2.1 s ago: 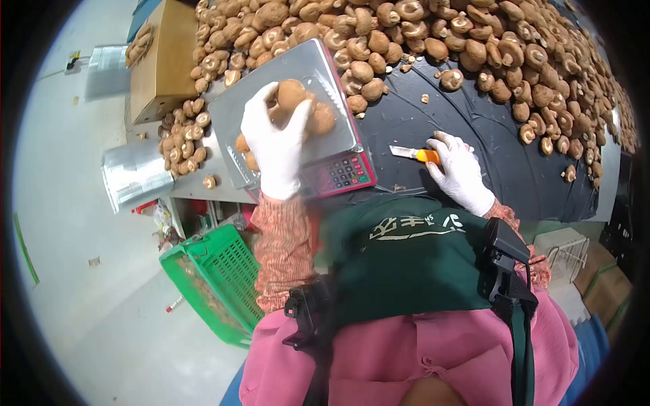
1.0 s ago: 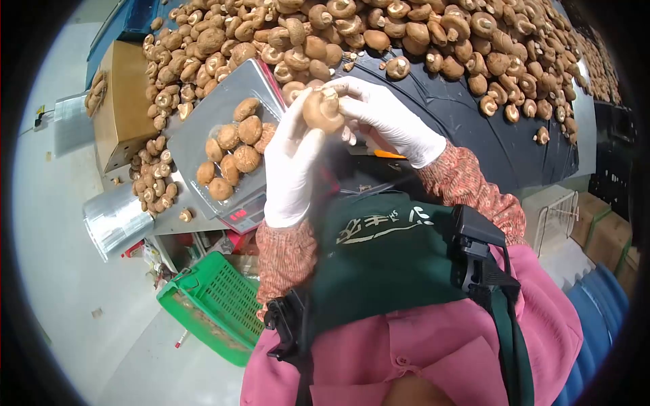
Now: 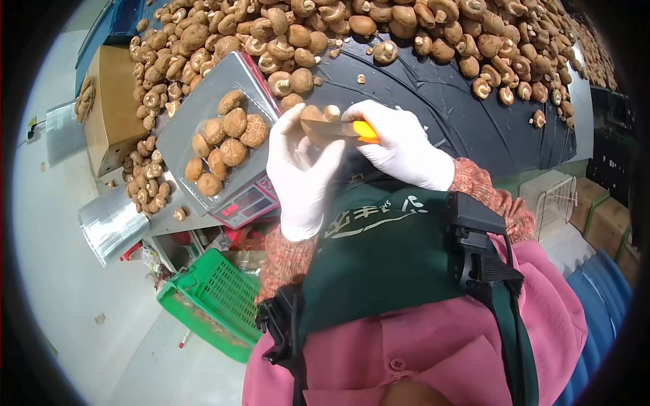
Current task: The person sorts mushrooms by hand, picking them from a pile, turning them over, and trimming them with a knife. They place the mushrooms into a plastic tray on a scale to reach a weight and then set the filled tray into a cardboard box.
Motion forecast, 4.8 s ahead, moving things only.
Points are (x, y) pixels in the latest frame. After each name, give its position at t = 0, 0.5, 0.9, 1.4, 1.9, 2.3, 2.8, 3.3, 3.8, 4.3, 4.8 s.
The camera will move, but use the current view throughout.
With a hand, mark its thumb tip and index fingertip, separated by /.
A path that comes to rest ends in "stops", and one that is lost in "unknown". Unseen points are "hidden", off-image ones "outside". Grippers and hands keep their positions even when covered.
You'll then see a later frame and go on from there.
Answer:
yellow utility knife: (360, 130) (385, 142) stops
brown mushroom: (319, 124) (298, 150) (202, 192) (199, 170) stops
brown mushroom: (302, 80) (302, 80) (302, 80) (302, 80) (302, 80) (300, 81) (334, 119) (479, 147) (451, 146) (420, 145) hidden
left hand: (342, 144)/(299, 105) (323, 164)/(277, 131) (215, 198)/(184, 204) (183, 188)/(164, 181) (170, 199)/(162, 190) (258, 173)/(256, 154) (314, 129)/(311, 109) (360, 142)/(364, 128) (433, 178)/(423, 128) (422, 152)/(421, 130) (426, 150)/(428, 140)
right hand: (354, 138)/(352, 118) (383, 153)/(385, 138) (372, 146)/(366, 124) (379, 141)/(374, 120) (373, 130)/(367, 112) (309, 91)/(303, 68) (338, 142)/(333, 98) (474, 161)/(486, 132) (450, 165)/(463, 129) (428, 169)/(434, 132) (501, 186)/(509, 169)

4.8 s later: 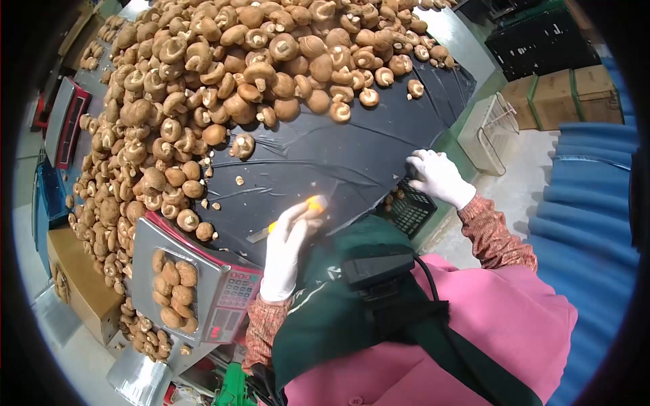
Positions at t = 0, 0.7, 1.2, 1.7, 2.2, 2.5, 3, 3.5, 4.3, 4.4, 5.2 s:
yellow utility knife: (297, 216) (297, 216) (297, 216) (283, 226) (273, 200) (278, 204) (299, 190) stops
brown mushroom: hidden (259, 78) (247, 186) (221, 264) (224, 267) (249, 247) (264, 246) (251, 249) hidden hidden (256, 243)
small brown mushroom: (243, 146) (243, 146) (243, 146) (243, 146) (243, 146) (243, 146) (243, 146) (243, 159) (355, 158) (335, 148) (282, 132)
left hand: (303, 220)/(306, 204) (269, 223)/(275, 209) (266, 203)/(220, 182) (219, 281)/(210, 247) (215, 286)/(214, 252) (263, 252)/(237, 237) (276, 249)/(250, 230) (260, 240)/(236, 224) (290, 220)/(272, 197) (291, 222)/(275, 199) (292, 229)/(280, 212)
right hand: (412, 179)/(410, 159) (272, 73)/(262, 78) (264, 177)/(248, 197) (291, 228)/(277, 216) (275, 210)/(274, 195) (282, 212)/(280, 198) (263, 172)/(263, 159) (249, 159)/(244, 153) (365, 156)/(361, 150) (344, 147)/(343, 142) (383, 100)/(383, 95)

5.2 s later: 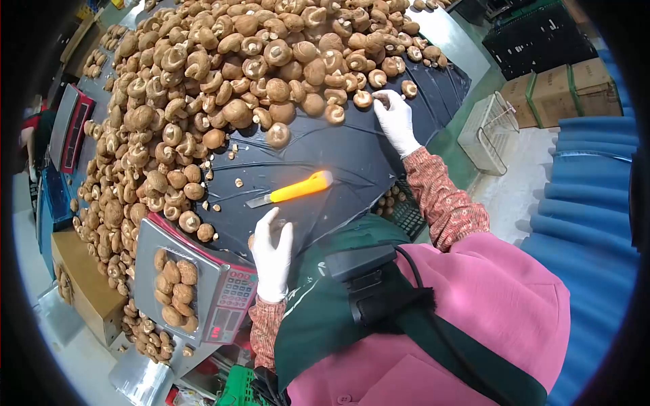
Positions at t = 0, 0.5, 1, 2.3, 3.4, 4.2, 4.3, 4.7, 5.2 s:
brown mushroom: (254, 242) (253, 242) hidden (230, 331) (165, 337) (177, 290) (179, 289) (174, 299) (175, 288)
brown mushroom: (314, 104) (298, 91) (293, 113) (244, 273) hidden hidden hidden hidden (242, 291)
left hand: (288, 228)/(277, 211) (287, 229)/(276, 213) (283, 222)/(273, 205) (237, 342)/(215, 327) (174, 347)/(152, 341) (186, 302)/(164, 296) (187, 302)/(164, 293) (184, 302)/(160, 305) (157, 331)/(134, 335)
right hand: (376, 101)/(375, 96) (295, 95)/(306, 91) (308, 110)/(298, 114) (230, 268)/(232, 267) (182, 285)/(166, 275) (189, 284)/(176, 283) (189, 282)/(174, 286) (189, 282)/(174, 283) (178, 277)/(159, 282)

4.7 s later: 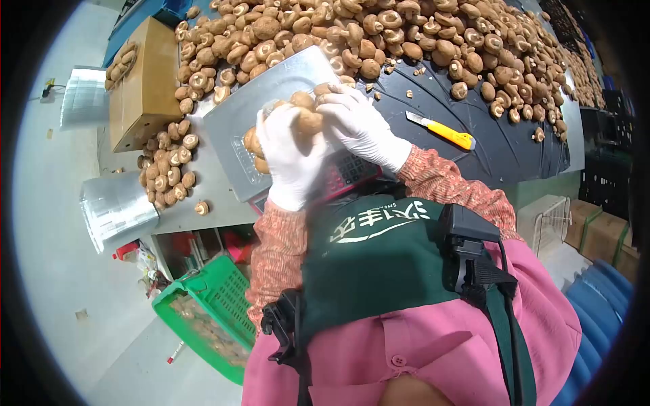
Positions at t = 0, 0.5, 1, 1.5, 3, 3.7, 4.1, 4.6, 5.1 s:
clear plastic tray: (295, 129) (295, 129) (295, 129) (246, 131) (121, 88) stops
clear plastic tray: hidden hidden hidden hidden (94, 229) (295, 122) (287, 119) (293, 126) (293, 126)
brown mushroom: (321, 105) (321, 105) (321, 105) (272, 107) hidden hidden hidden hidden hidden
brown mushroom: (254, 141) (254, 141) (254, 141) (213, 148) hidden hidden hidden hidden hidden
brown mushroom: (308, 123) (302, 120) (302, 120) (249, 123) hidden hidden hidden hidden hidden
brown mushroom: hidden (385, 166) (385, 166) (385, 166) (385, 166) (397, 152) (389, 113) (270, 137) (266, 141)
left hand: (316, 133)/(301, 110) (252, 137)/(216, 118) (225, 181)/(226, 172) (206, 177)/(205, 174) (106, 208)/(106, 219) (267, 163)/(253, 138) (276, 145)/(246, 114) (283, 152)/(261, 122) (280, 146)/(257, 115)
right hand: (331, 122)/(322, 109) (352, 103)/(338, 87) (362, 108)/(357, 104) (294, 111)/(299, 105) (529, 157)/(527, 138) (394, 167)/(397, 143) (409, 106)/(388, 100) (294, 138)/(285, 117) (448, 60)/(458, 47)

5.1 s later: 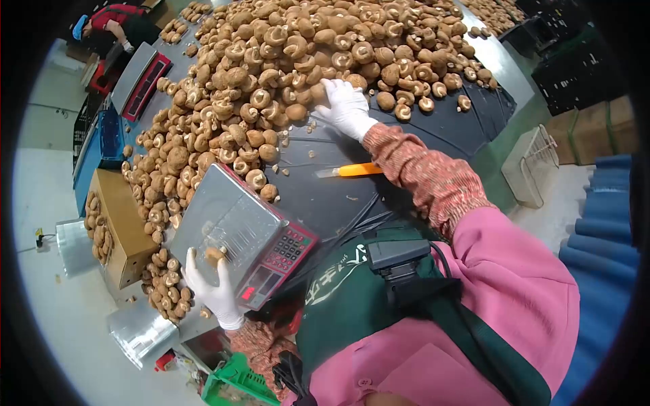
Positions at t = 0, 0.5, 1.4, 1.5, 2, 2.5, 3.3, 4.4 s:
brown mushroom: (320, 93) (333, 128) (272, 171) (264, 177) (223, 211) (253, 256) (244, 238) (240, 234)
brown mushroom: hidden hidden (367, 85) (370, 86) (319, 135) (344, 180) hidden hidden
left hand: (217, 264)/(190, 251) (341, 148)/(330, 141) (290, 140)/(287, 121) (290, 139)/(284, 120) (201, 233)/(209, 203) (264, 261)/(243, 247) (270, 241)/(256, 236) (357, 142)/(344, 122)
right hand: (323, 105)/(326, 85) (345, 135)/(336, 133) (381, 80)/(364, 80) (390, 79)/(367, 79) (340, 119)/(309, 136) (358, 173)/(339, 173) (424, 134)/(424, 117) (372, 118)/(353, 150)

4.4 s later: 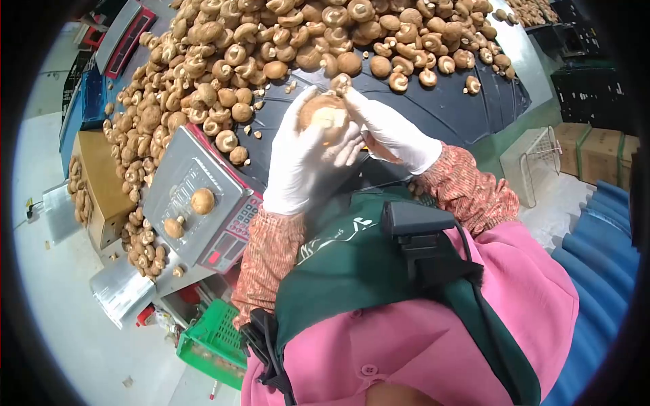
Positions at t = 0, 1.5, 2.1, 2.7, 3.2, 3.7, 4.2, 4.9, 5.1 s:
small brown mushroom: (341, 84) (339, 81) (293, 126) (255, 169) (182, 220) (180, 210) (179, 201) stops
large brown mushroom: (323, 117) (190, 182) stops
brown mushroom: (349, 64) (349, 64) (349, 64) (337, 64) (265, 117) (188, 223) (189, 225) (192, 220) (192, 220)
left hand: (321, 121)/(314, 90) (196, 190)/(166, 181) (302, 135)/(283, 115) (248, 185)/(243, 148) (194, 227)/(164, 221) (205, 224)/(183, 223) (200, 233)/(178, 232) (277, 210)/(268, 191) (275, 212)/(266, 193)
right hand: (348, 90)/(324, 124) (335, 91)/(340, 72) (309, 141)/(298, 115) (356, 61)/(340, 53) (273, 124)/(259, 102) (185, 215)/(167, 207) (217, 191)/(198, 182) (395, 90)/(398, 75) (379, 77)/(380, 56)

